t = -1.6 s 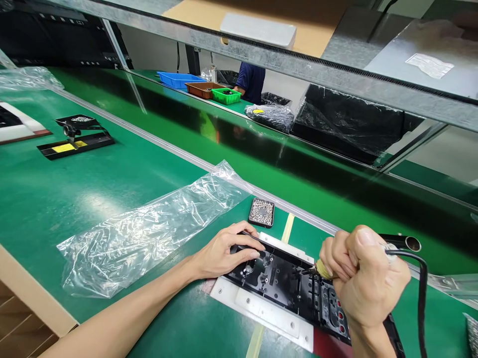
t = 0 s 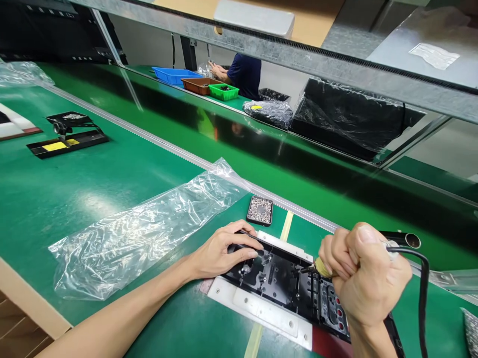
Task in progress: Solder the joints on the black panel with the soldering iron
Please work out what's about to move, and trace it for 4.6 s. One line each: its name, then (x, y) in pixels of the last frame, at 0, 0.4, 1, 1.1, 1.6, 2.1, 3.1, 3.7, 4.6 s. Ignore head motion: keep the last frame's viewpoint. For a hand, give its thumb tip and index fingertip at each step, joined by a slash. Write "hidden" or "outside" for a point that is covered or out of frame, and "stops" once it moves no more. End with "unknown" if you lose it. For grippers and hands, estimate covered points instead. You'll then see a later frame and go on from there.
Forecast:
yellow-handled soldering iron: (323, 266) (324, 266) (322, 265) (322, 265) (324, 266) (325, 266) (323, 265) (331, 268) (336, 278)
right hand: (354, 223)/(363, 269) (352, 223)/(363, 269) (358, 224)/(361, 267) (360, 221)/(360, 265) (358, 222)/(359, 266) (355, 224)/(359, 266) (360, 223)/(361, 267) (363, 223)/(357, 269) (349, 231)/(345, 270)

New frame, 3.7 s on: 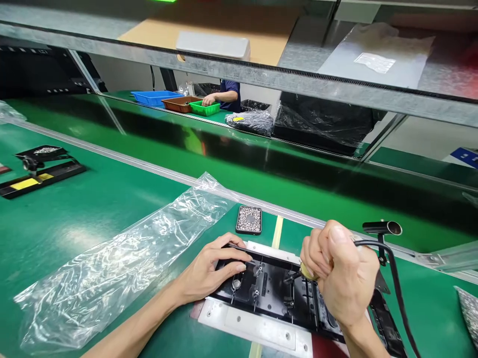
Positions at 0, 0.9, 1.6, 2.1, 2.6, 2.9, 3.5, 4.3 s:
yellow-handled soldering iron: (308, 271) (315, 279) (319, 283) (315, 278) (317, 277) (317, 277) (319, 275) (322, 279)
left hand: (243, 263)/(252, 263) (244, 263)/(252, 262) (268, 232)/(274, 231) (357, 214)/(376, 225) (405, 259)/(376, 265) (392, 252)/(355, 260) (392, 249)/(353, 255) (392, 254)/(350, 261)
right hand: (329, 221)/(334, 267) (321, 231)/(325, 269) (321, 230)/(326, 264) (325, 236)/(326, 270) (344, 241)/(330, 271) (339, 237)/(329, 269) (345, 233)/(333, 261) (349, 233)/(335, 266)

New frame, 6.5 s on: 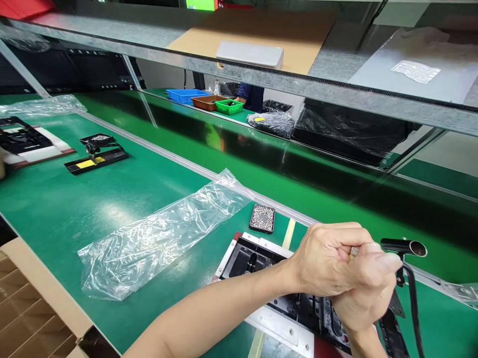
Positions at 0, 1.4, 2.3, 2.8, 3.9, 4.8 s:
yellow-handled soldering iron: (335, 282) (318, 272) (317, 270) (316, 269) (312, 269) (312, 269)
left hand: (416, 277)/(366, 270) (258, 260)/(262, 256) (257, 265)/(259, 264) stops
right hand: (361, 245)/(354, 277) (365, 234)/(350, 273) (366, 234)/(351, 273) (367, 236)/(351, 274) (361, 236)/(345, 275) (357, 236)/(346, 274)

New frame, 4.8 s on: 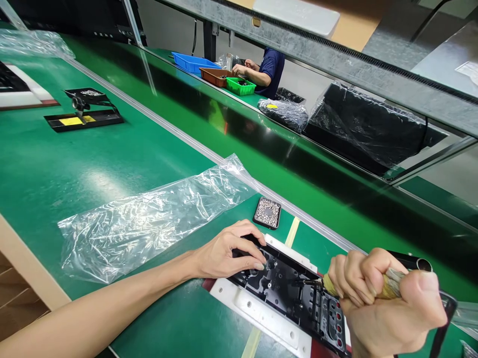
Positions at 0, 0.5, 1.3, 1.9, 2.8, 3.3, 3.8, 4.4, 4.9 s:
yellow-handled soldering iron: (338, 283) (337, 284) (339, 284) (346, 287) (354, 285) (345, 284) (338, 282) stops
right hand: (409, 259)/(378, 295) (406, 264)/(381, 299) (410, 259)/(380, 295) (425, 264)/(403, 307) (426, 254)/(401, 296) (416, 249)/(387, 292) (400, 244)/(380, 289) (395, 246)/(378, 289) (394, 243)/(375, 287)

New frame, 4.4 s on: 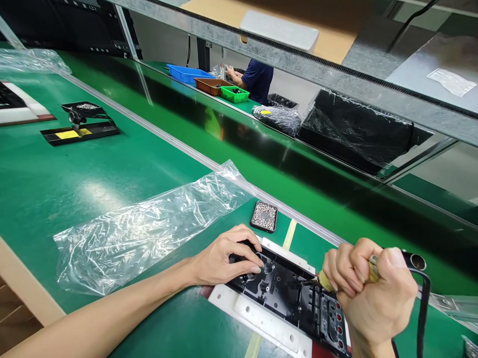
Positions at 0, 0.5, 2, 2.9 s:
yellow-handled soldering iron: (329, 279) (328, 280) (343, 285) (352, 283)
right hand: (379, 241)/(368, 285) (378, 239)/(366, 282) (392, 259)/(390, 303) (412, 247)/(398, 290)

